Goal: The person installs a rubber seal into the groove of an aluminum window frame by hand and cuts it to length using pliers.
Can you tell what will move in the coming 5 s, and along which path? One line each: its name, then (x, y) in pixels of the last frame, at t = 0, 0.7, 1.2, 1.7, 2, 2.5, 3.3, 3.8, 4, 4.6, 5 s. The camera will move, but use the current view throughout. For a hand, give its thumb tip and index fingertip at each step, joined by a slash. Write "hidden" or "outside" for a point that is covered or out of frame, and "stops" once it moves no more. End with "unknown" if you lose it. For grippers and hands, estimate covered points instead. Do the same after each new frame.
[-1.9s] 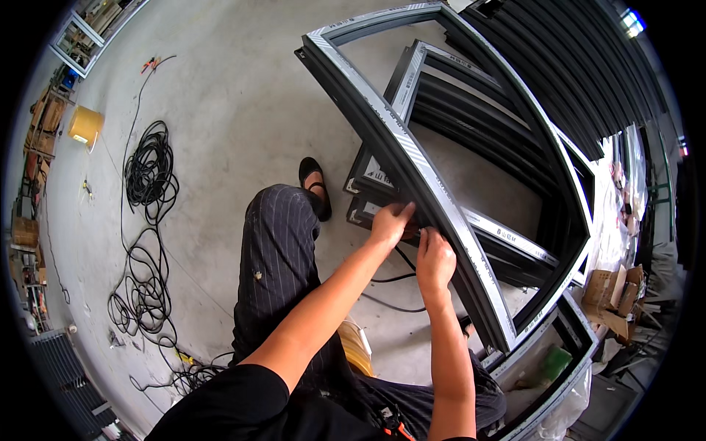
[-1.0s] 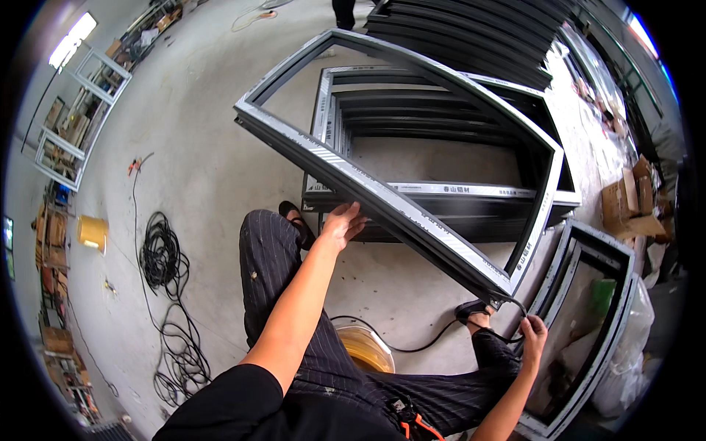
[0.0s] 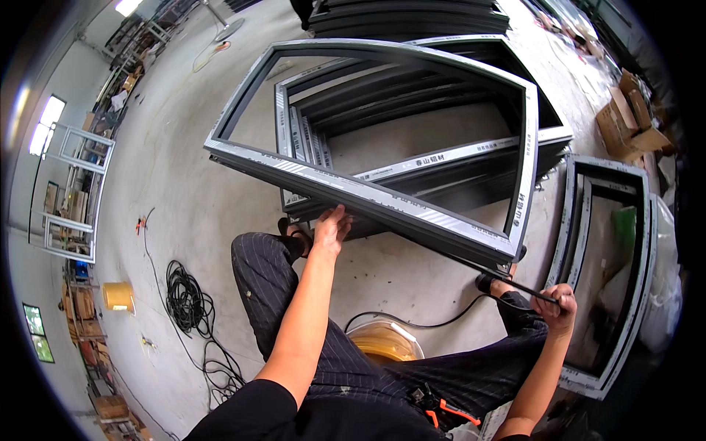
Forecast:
black aluminum window frame with white film: (386, 138) (407, 132) (412, 135) (411, 132) (414, 134) (419, 136) (407, 132) (386, 122) (384, 126) (410, 118) (398, 126)
black rubber seal strip: (510, 282) (508, 265) (495, 262) (493, 258) (492, 261) (492, 259) (498, 262) (443, 320) stops
left hand: (342, 204)/(339, 208) (362, 211)/(360, 213) (393, 222)/(393, 224) (373, 215)/(374, 216) (366, 217)/(372, 221) (455, 249)/(453, 253) (327, 212)/(332, 214) (370, 178)/(349, 168) (372, 189)/(361, 177) (333, 153)/(322, 146) (345, 256)/(354, 257)
right hand: (565, 298)/(559, 311) (545, 276)/(542, 287) (535, 282)/(536, 288) (536, 284)/(537, 286) (533, 286)/(536, 286) (534, 286)/(538, 286) (542, 279)/(547, 274) (464, 226)/(480, 226) (456, 251)/(473, 252) (381, 245)/(402, 226) (350, 228)/(369, 213)

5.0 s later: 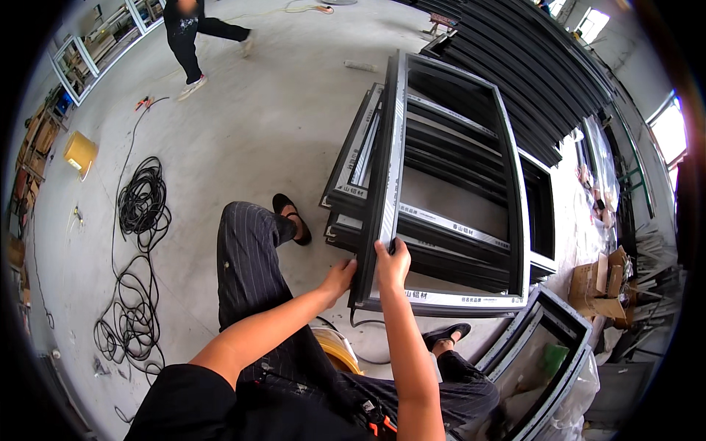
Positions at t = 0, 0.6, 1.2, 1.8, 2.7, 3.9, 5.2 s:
orange-handled pliers: (377, 421) (376, 412) (418, 380) (388, 353) (378, 326) (372, 429) (374, 417)
left hand: (353, 262)/(354, 267) (352, 312)/(356, 321) (352, 312)/(356, 319) (354, 311)/(357, 316) (351, 314)/(350, 314) (353, 311)/(353, 310) (358, 264)/(357, 272)
right hand: (380, 244)/(398, 240) (364, 407)/(374, 388) (436, 365)/(422, 347) (373, 357)/(375, 349) (373, 332)/(377, 325) (369, 439)/(378, 415) (346, 337)/(345, 339)

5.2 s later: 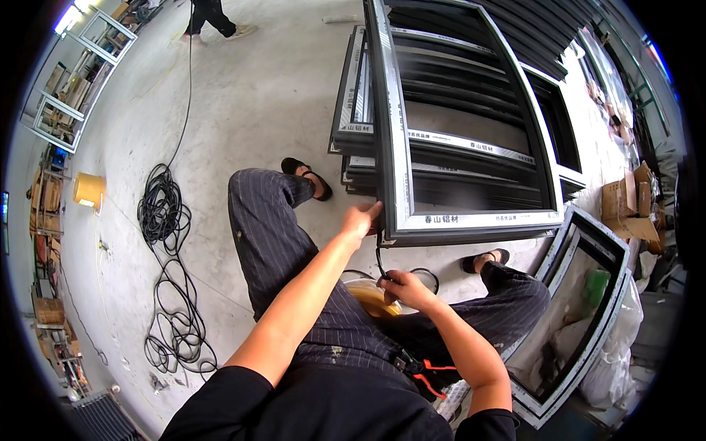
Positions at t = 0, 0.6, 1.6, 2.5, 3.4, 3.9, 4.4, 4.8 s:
black aluminum window frame with white film: (463, 121) (463, 121) (463, 121) (465, 129) (442, 118) (444, 124) (439, 124) (431, 122)
black rubber seal strip: (378, 259) (381, 256) (396, 245) (405, 247) (395, 220) (379, 221) (457, 261) (416, 246)
left hand: (380, 203)/(381, 212) (384, 227)/(383, 232) (385, 239)/(383, 244) (396, 245)/(394, 246) (307, 185)/(309, 188) (300, 138)/(304, 146) (307, 147)/(311, 153) (328, 164)/(332, 173)
right hand: (382, 283)/(382, 286) (387, 272)/(384, 279) (407, 251)/(413, 248) (422, 256)/(422, 251) (447, 221)/(458, 222) (413, 268)/(418, 260) (475, 278)/(481, 273) (480, 275)/(467, 282)

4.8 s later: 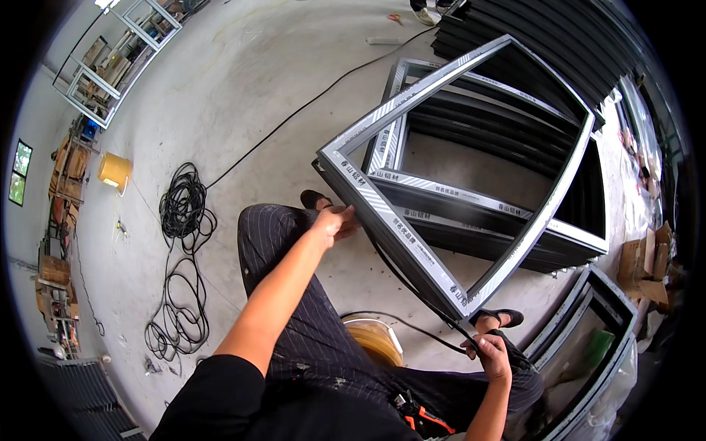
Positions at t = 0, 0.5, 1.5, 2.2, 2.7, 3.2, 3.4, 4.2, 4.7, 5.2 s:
black aluminum window frame with white film: (463, 171) (463, 174) (468, 173) (473, 173) (470, 169) (465, 167) (461, 164) (464, 166) (475, 167) (481, 155)
black rubber seal strip: (425, 303) (430, 315) (457, 326) (454, 326) (447, 322) (450, 326) (452, 323) (453, 335) (453, 335) (368, 293)
left hand: (352, 205)/(355, 213) (371, 226)/(370, 229) (407, 267)/(407, 271) (397, 262)/(398, 266) (432, 301)/(428, 300) (399, 259)/(397, 263) (350, 213)/(354, 218) (386, 265)/(400, 271) (351, 200)/(344, 205) (370, 286)/(380, 294)
right hand: (481, 342)/(467, 344) (460, 351)/(461, 347) (465, 340)/(472, 338) (465, 328)/(455, 336) (455, 330)/(456, 330) (453, 331)/(454, 331) (457, 327)/(459, 326) (493, 234)/(502, 248) (453, 220)/(459, 233) (427, 316)/(431, 309)

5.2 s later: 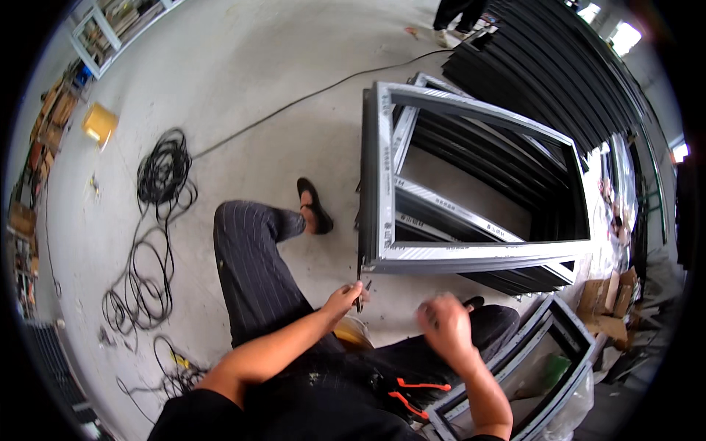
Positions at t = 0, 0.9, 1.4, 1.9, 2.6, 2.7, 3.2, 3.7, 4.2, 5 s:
orange-handled pliers: (402, 389) (430, 338) (401, 316) (385, 291) (386, 289) (387, 289) (385, 289) (408, 357) (398, 401) (398, 401)
left hand: (360, 283)/(366, 292) (363, 281)/(358, 285) (362, 280)/(361, 288) (360, 280)/(359, 284) (360, 283)/(358, 281) (360, 283)/(358, 281) (358, 283)/(355, 283) (360, 280)/(361, 286) (359, 273)/(365, 281) (361, 247)/(359, 253)
right hand: (422, 316)/(426, 310) (443, 334)/(422, 319) (391, 330)/(392, 311) (388, 305)/(385, 287) (391, 302)/(385, 286) (392, 302)/(385, 285) (389, 301)/(386, 286) (417, 370)/(416, 347) (403, 364)/(411, 351) (362, 310)/(358, 315)

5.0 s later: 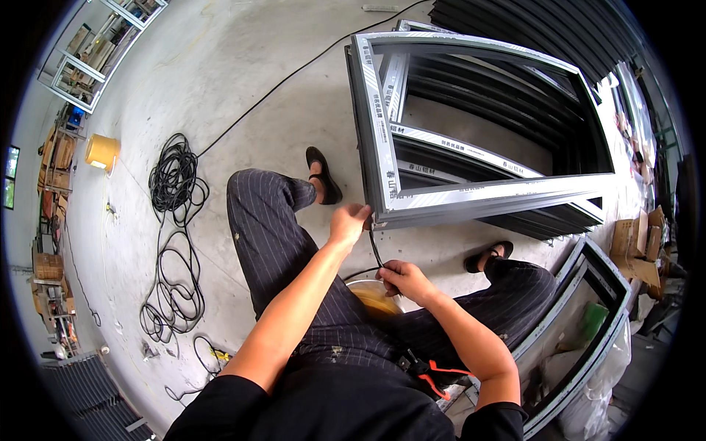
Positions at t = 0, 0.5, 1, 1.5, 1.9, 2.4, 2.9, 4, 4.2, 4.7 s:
black rubber seal strip: (375, 249) (383, 245) (384, 230) (391, 228) (386, 230) (390, 228) (387, 227) (394, 229) (395, 228) (400, 229)
left hand: (370, 205)/(370, 213) (374, 225)/(371, 225) (374, 230)/(376, 233) (380, 227)/(379, 230) (379, 233)/(378, 235) (378, 229)/(378, 234) (375, 234)/(373, 232) (378, 226)/(379, 230) (380, 228)/(379, 230) (388, 225)/(385, 228)
right hand: (381, 271)/(378, 278) (389, 267)/(390, 268) (399, 231)/(405, 228) (408, 229)/(413, 225) (401, 234)/(404, 228) (407, 231)/(410, 227) (404, 231)/(408, 227) (407, 231)/(411, 228) (407, 231)/(411, 228) (411, 241)/(415, 239)

